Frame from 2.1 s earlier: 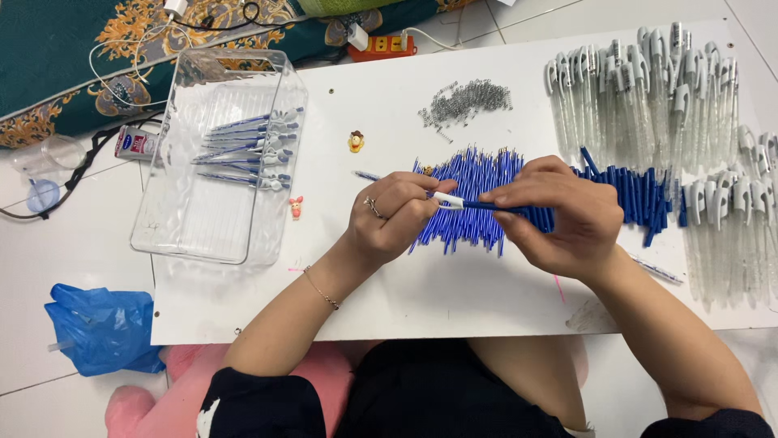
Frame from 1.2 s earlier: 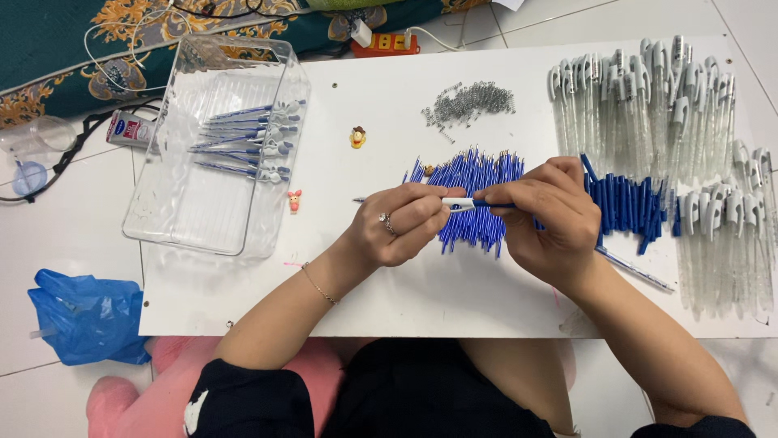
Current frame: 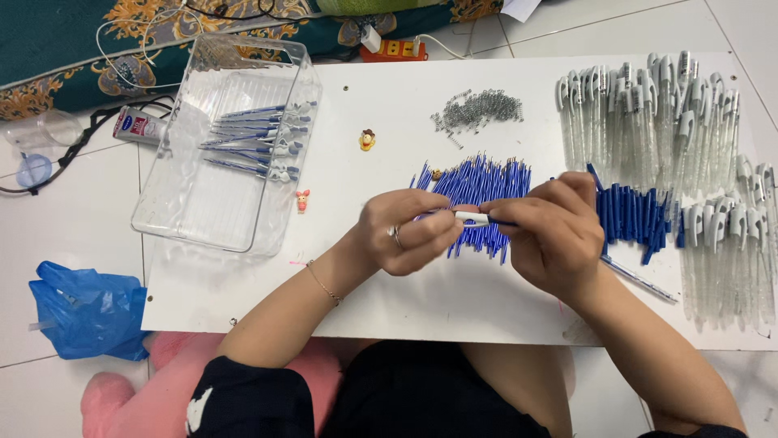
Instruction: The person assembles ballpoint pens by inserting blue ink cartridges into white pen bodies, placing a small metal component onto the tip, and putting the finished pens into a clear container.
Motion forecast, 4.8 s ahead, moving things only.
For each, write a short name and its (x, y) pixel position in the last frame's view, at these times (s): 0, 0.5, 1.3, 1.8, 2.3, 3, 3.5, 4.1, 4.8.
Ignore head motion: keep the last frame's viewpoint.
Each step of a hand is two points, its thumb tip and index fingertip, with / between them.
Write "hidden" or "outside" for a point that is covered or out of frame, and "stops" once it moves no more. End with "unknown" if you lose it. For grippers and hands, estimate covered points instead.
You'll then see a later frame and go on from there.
clear pen body with white clip: (440, 217) (456, 196) (450, 189) (262, 115) hidden hidden hidden hidden hidden
dark blue pen plunger: (500, 221) (528, 191) (515, 192) hidden hidden hidden hidden hidden hidden
blue ink cartridge: hidden hidden hidden hidden hidden (562, 164) (552, 165) (484, 118) (389, 93)
small metal spring: hidden hidden hidden hidden hidden (472, 138) (488, 167) (464, 145) (435, 119)
left hand: (473, 221)/(458, 230) (459, 205)/(457, 209) (465, 190)/(481, 183) (233, 140)/(258, 126) (255, 115)/(267, 93) (468, 141)/(473, 138) (484, 166)/(487, 167) (478, 160)/(485, 154) (419, 114)/(420, 105)
right hand: (501, 212)/(488, 212) (541, 194)/(520, 173) (515, 209)/(510, 170) (488, 197)/(477, 186) (456, 228)/(446, 226) (571, 162)/(573, 160) (596, 160)/(606, 163) (578, 134)/(602, 135) (520, 154)/(524, 158)

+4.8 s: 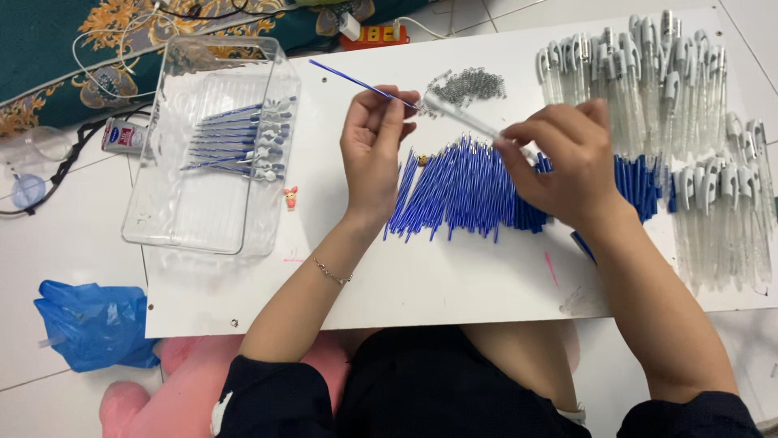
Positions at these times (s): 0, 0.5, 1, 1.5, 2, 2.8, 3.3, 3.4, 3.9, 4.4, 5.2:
clear pen body with white clip: (478, 125) (465, 138) (431, 164) (440, 160) (465, 160) (456, 163) (455, 167) (455, 162) (453, 165) (458, 161) (458, 169)
dark blue pen plunger: (583, 247) (583, 247) (583, 247) (576, 247) (556, 122) (499, 149) (501, 147) (500, 146) (498, 153) (495, 146) hidden
left hand: (395, 102)/(395, 93) (401, 105)/(404, 100) (431, 141)/(431, 111) (454, 164)/(464, 139) (458, 162)/(474, 134) (457, 160)/(473, 140) (466, 166)/(475, 139) (463, 166)/(463, 135) (465, 167)/(458, 146) (465, 166)/(465, 151) (468, 174)/(464, 183)
right hand: (501, 134)/(506, 139) (485, 145)/(489, 148) (554, 187)/(558, 192) (578, 250)/(583, 257) (562, 120)/(566, 95) (534, 144)/(531, 142) (506, 143)/(495, 142) (501, 143)/(488, 134) (504, 152)/(483, 140) (499, 144)/(486, 130) (501, 148)/(485, 137)

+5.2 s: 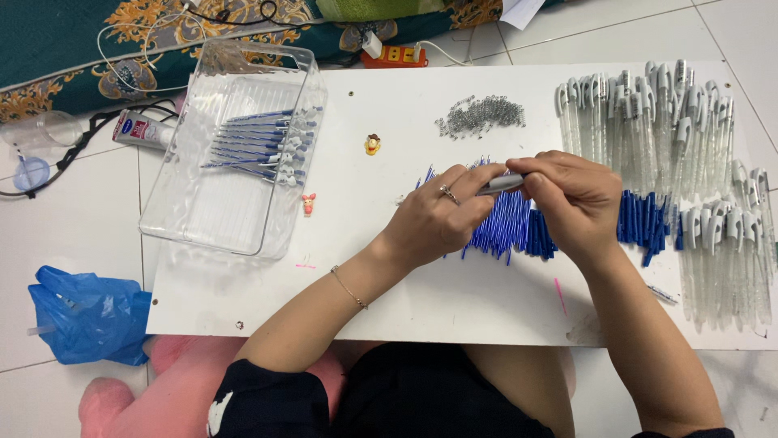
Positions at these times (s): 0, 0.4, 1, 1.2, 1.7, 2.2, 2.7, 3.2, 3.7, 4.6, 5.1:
clear pen body with white clip: (484, 187) (481, 190) (486, 196) (485, 194) (496, 188) (259, 127) hidden hidden hidden hidden hidden
blue ink cartridge: hidden hidden hidden hidden hidden hidden hidden hidden (490, 174) (504, 147) (499, 145)
small metal spring: hidden hidden hidden hidden hidden hidden hidden hidden (438, 135) (433, 135) (451, 150)
left hand: (494, 193)/(490, 202) (501, 188)/(484, 178) (500, 208)/(478, 188) (501, 203)/(512, 173) (511, 205)/(506, 167) (257, 134)/(262, 127) (307, 108)/(321, 88) (435, 132)/(438, 131) (422, 134)/(431, 132) (419, 138)/(434, 132) (446, 152)/(459, 150)
right hand: (529, 171)/(513, 159) (527, 171)/(511, 155) (535, 176)/(519, 167) (534, 173)/(518, 166) (551, 159)/(535, 160) (472, 216)/(462, 204) (461, 224)/(447, 224) (460, 221)/(447, 226) (491, 174)/(486, 167) (535, 141)/(536, 140) (532, 142)/(533, 139)

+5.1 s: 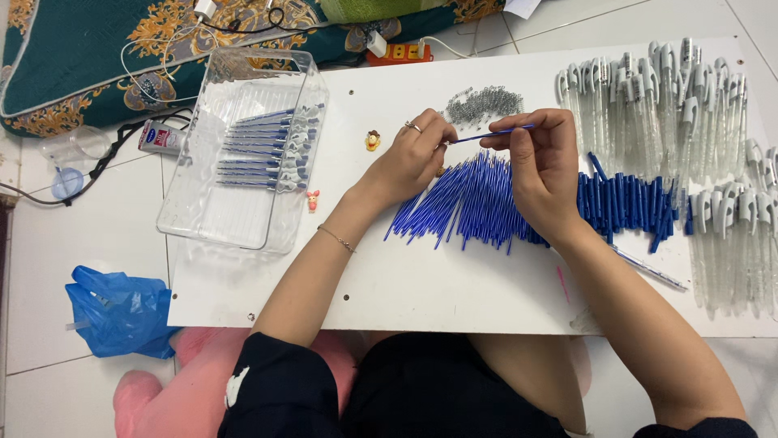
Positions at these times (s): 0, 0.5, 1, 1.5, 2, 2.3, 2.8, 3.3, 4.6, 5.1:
blue ink cartridge: (489, 135) (473, 115) (412, 92) (369, 75) (377, 68) (378, 63) (416, 48) (424, 94) hidden hidden
small metal spring: (446, 144) (448, 134) (449, 123) hidden hidden hidden hidden hidden hidden hidden
clear pen body with white clip: hidden hidden (549, 112) (469, 129) (453, 141) (440, 140) (417, 139) (420, 135) (468, 175) (467, 172)
left hand: (442, 146)/(454, 143) (452, 149)/(468, 127) (442, 122)/(438, 111) (403, 97)/(397, 84) (412, 107)/(415, 93) (425, 122)/(445, 95) (422, 118)/(443, 85) (425, 124)/(444, 95) (479, 180)/(496, 159) (481, 173)/(500, 155)
right hand: (521, 131)/(522, 128) (534, 131)/(546, 120) (566, 128)/(563, 125) (500, 141)/(496, 148) (480, 158)/(474, 152) (462, 177)/(456, 163) (599, 196)/(614, 218) (597, 208)/(618, 216) (559, 158)/(558, 156) (513, 162)/(504, 150)

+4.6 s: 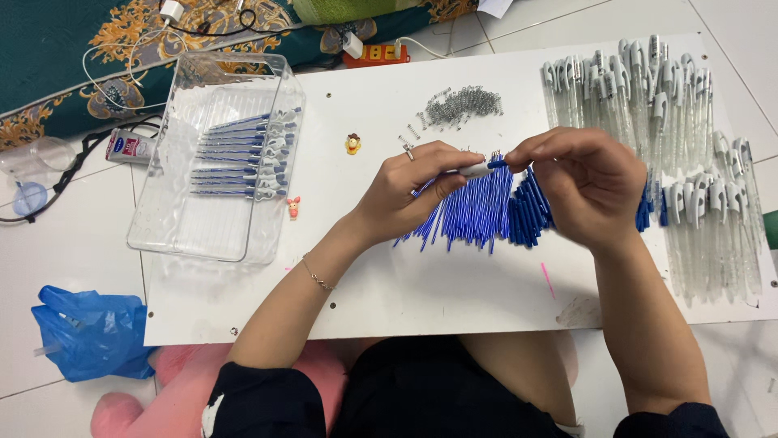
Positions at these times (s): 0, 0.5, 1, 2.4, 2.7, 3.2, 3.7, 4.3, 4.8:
clear pen body with white clip: (452, 175) (451, 172) (456, 174) (245, 138) (254, 150) hidden hidden hidden hidden
blue ink cartridge: hidden hidden hidden hidden hidden hidden (494, 146) (458, 164) (431, 125)
small metal spring: (406, 145) (406, 145) (406, 145) (406, 145) (406, 145) (414, 139) (447, 168) hidden hidden
left hand: (463, 180)/(479, 159) (465, 173)/(483, 154) (469, 184)/(480, 158) (252, 157)/(258, 136) (256, 173)/(265, 159) (392, 148)/(410, 145) (441, 169)/(446, 170) (448, 184)/(456, 181) (437, 166)/(447, 159)
right hand: (541, 156)/(540, 154) (496, 161)/(487, 150) (497, 158)/(480, 141) (456, 200)/(446, 194) (434, 219)/(417, 213) (440, 199)/(430, 206) (502, 145)/(503, 143) (463, 167)/(458, 164) (549, 133)/(567, 128)

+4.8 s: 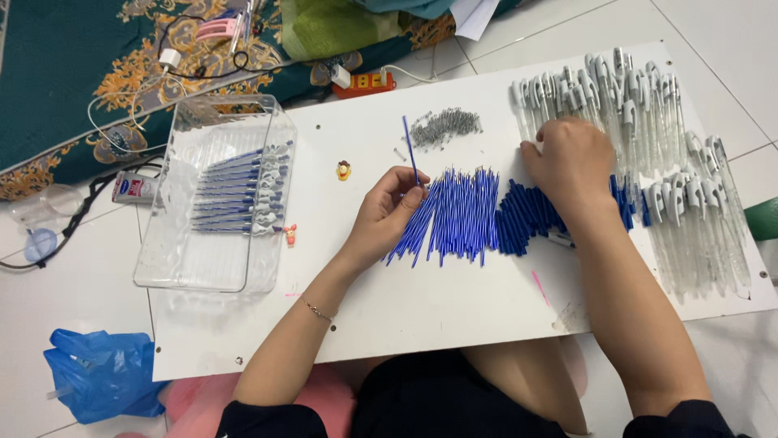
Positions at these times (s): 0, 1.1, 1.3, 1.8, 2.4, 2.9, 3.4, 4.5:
blue ink cartridge: (411, 151) (326, 139) (322, 136) (322, 131) (324, 124) hidden hidden hidden
clear pen body with white clip: hidden (426, 171) (427, 172) (419, 173) (395, 183) (383, 183) (397, 190) (412, 203)
dark blue pen plunger: hidden hidden hidden hidden hidden hidden (519, 181) (469, 176)
left hand: (420, 189)/(429, 181) (359, 152)/(360, 141) (353, 149)/(352, 137) (357, 146)/(357, 136) (380, 169)/(393, 140) (381, 180)/(396, 153) (405, 189)/(418, 171) (420, 198)/(433, 183)
right hand: (527, 147)/(544, 142) (453, 184)/(459, 184) (450, 182)/(455, 183) (445, 185)/(452, 188) (422, 209)/(422, 209) (522, 200)/(533, 187) (530, 191)/(534, 185) (466, 182)/(461, 158)

